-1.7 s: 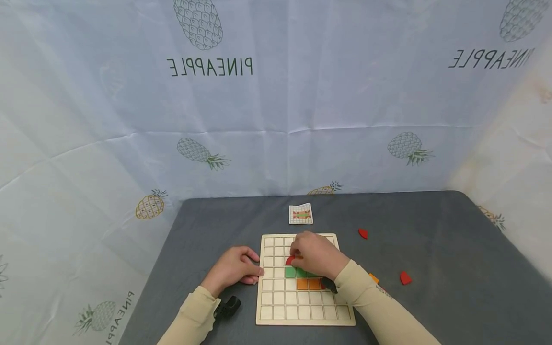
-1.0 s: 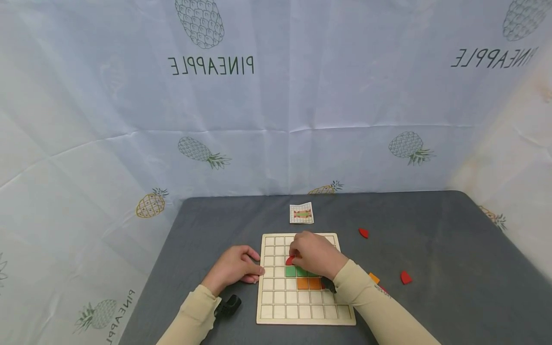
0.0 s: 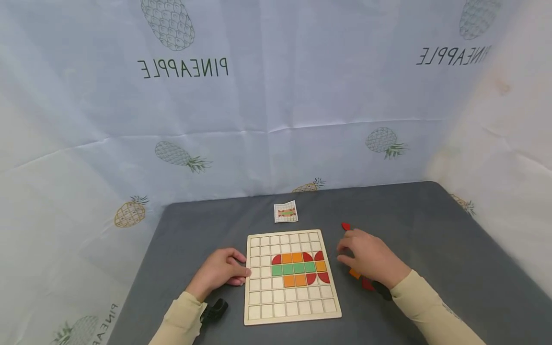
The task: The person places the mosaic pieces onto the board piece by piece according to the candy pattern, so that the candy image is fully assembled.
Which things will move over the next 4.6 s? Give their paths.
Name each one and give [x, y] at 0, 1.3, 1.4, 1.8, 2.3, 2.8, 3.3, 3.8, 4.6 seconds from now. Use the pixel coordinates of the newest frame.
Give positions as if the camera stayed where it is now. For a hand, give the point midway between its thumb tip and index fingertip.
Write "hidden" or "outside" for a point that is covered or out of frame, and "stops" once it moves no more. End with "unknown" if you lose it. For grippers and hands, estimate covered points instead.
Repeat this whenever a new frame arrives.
red quarter-circle mosaic tile: hidden [382, 262] [373, 260] [334, 255] [292, 267] [278, 280] stops
right hand: [340, 263] [385, 271] [377, 269] [337, 264] [295, 274] [281, 286] stops

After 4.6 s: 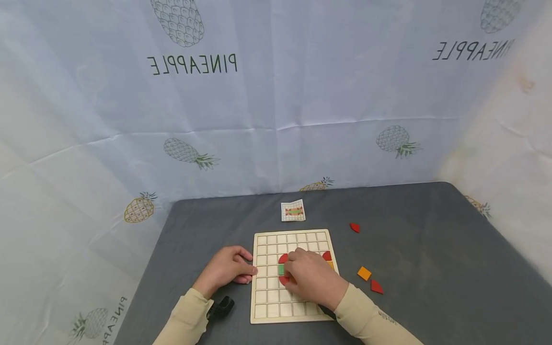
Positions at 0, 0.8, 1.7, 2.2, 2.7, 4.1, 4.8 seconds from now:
red quarter-circle mosaic tile: [376, 287] hidden [375, 282] [320, 259] [277, 254] [270, 259] [271, 259]
right hand: [287, 285] [367, 293] [375, 292] [320, 266] [277, 262] [273, 263] [342, 270]

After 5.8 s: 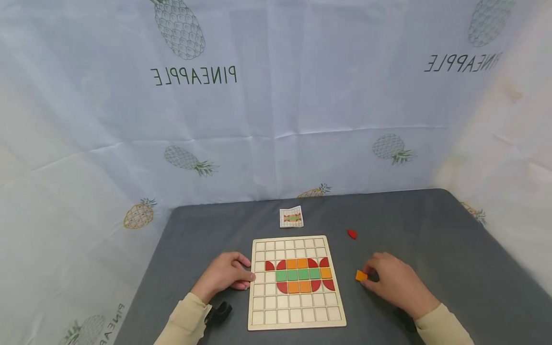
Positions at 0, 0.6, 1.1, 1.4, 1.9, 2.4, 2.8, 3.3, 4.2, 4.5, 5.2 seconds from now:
orange square mosaic tile: [361, 276] [322, 263] [279, 270] [271, 274] stops
red quarter-circle mosaic tile: [352, 234] [352, 234] [352, 234] [352, 234] [352, 234] [352, 234] [352, 234] [351, 233] [350, 233] [349, 231] [320, 245]
right hand: [364, 286] [325, 271] [280, 277] [272, 280] [272, 281] [272, 280] [275, 277] [329, 250] [356, 240] [353, 238] [321, 253]

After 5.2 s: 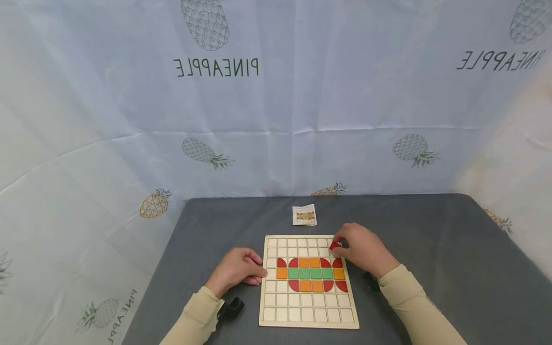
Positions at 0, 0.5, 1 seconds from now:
red quarter-circle mosaic tile: [335, 245] [295, 272] hidden
right hand: [335, 253] [295, 276] unknown

